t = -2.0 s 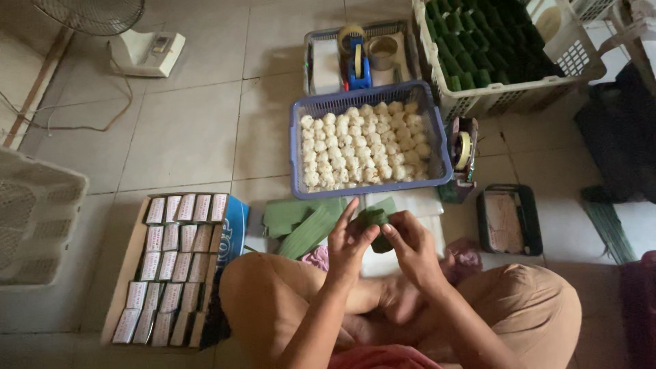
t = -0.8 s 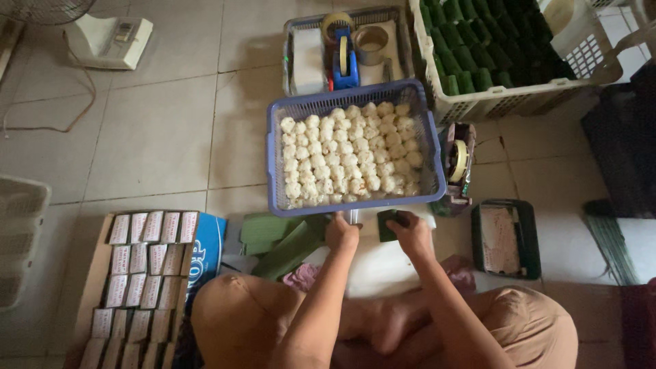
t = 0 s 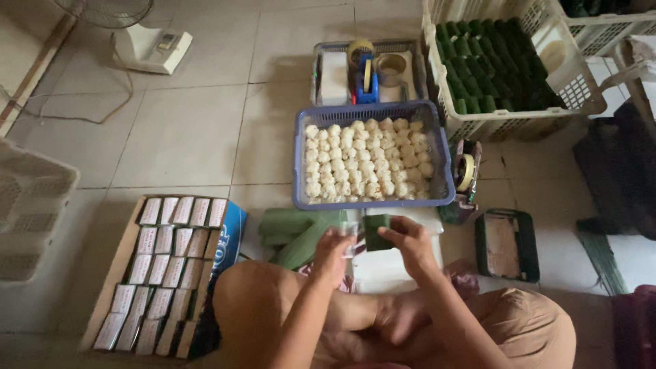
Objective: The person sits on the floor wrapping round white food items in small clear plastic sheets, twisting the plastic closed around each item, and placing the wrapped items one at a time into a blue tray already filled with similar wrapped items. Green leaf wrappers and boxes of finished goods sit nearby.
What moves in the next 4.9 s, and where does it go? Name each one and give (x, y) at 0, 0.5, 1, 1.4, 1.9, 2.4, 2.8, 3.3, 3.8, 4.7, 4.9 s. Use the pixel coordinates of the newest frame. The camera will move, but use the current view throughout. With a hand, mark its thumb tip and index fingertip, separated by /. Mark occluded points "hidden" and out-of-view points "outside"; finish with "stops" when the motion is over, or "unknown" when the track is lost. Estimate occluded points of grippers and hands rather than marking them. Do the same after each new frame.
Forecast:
green leaf-wrapped packet: (377, 232) (362, 234) (353, 262) (371, 259) (377, 257) (368, 249) (364, 252) (361, 248) (383, 265) (388, 260) (384, 258)
white printed paper label: hidden hidden hidden hidden (496, 231) (422, 243) (369, 244) (364, 245) hidden hidden hidden
left hand: (353, 234)/(343, 235) (368, 235)/(362, 215) (358, 257)/(352, 242) (370, 253)/(368, 241) (376, 252)/(371, 234) (373, 246)/(362, 223) (375, 251)/(362, 220) (369, 254)/(360, 225) (374, 254)/(375, 249) (369, 252)/(368, 249) (365, 250)/(365, 248)
right hand: (382, 232)/(386, 226) (381, 234)/(379, 229) (415, 241)/(415, 237) (483, 232)/(484, 230) (494, 231)/(492, 229) (429, 251)/(427, 240) (382, 245)/(382, 238) (368, 274)/(380, 241) (395, 259)/(398, 242) (461, 201)/(459, 203) (467, 206)/(464, 206)

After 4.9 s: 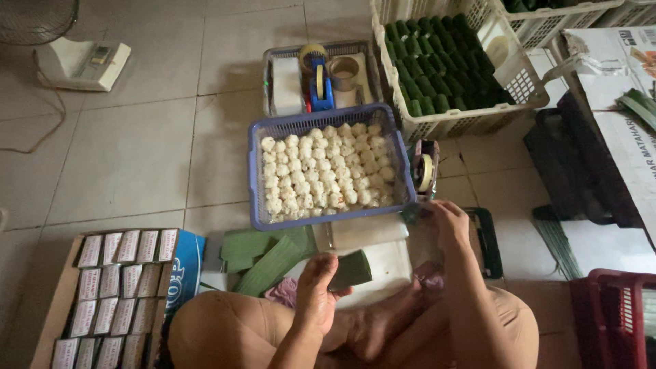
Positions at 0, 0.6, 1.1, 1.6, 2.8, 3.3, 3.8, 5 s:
green leaf-wrapped packet: (350, 270) (348, 258) (335, 275) (284, 287) (159, 278) stops
white printed paper label: hidden hidden hidden (291, 284) (159, 278) stops
left hand: (332, 261)/(332, 258) (351, 270)/(348, 265) (346, 272)/(340, 265) (328, 276)/(315, 253) (332, 266)/(332, 264) (334, 266)/(336, 264) (320, 232)/(313, 234) (290, 176)/(285, 169)
right hand: (431, 202)/(428, 202) (405, 224)/(399, 230) (358, 267)/(378, 260) (346, 253)/(338, 225) (401, 266)/(403, 258) (382, 268)/(382, 267) (382, 216)/(381, 208) (348, 259)/(348, 252)

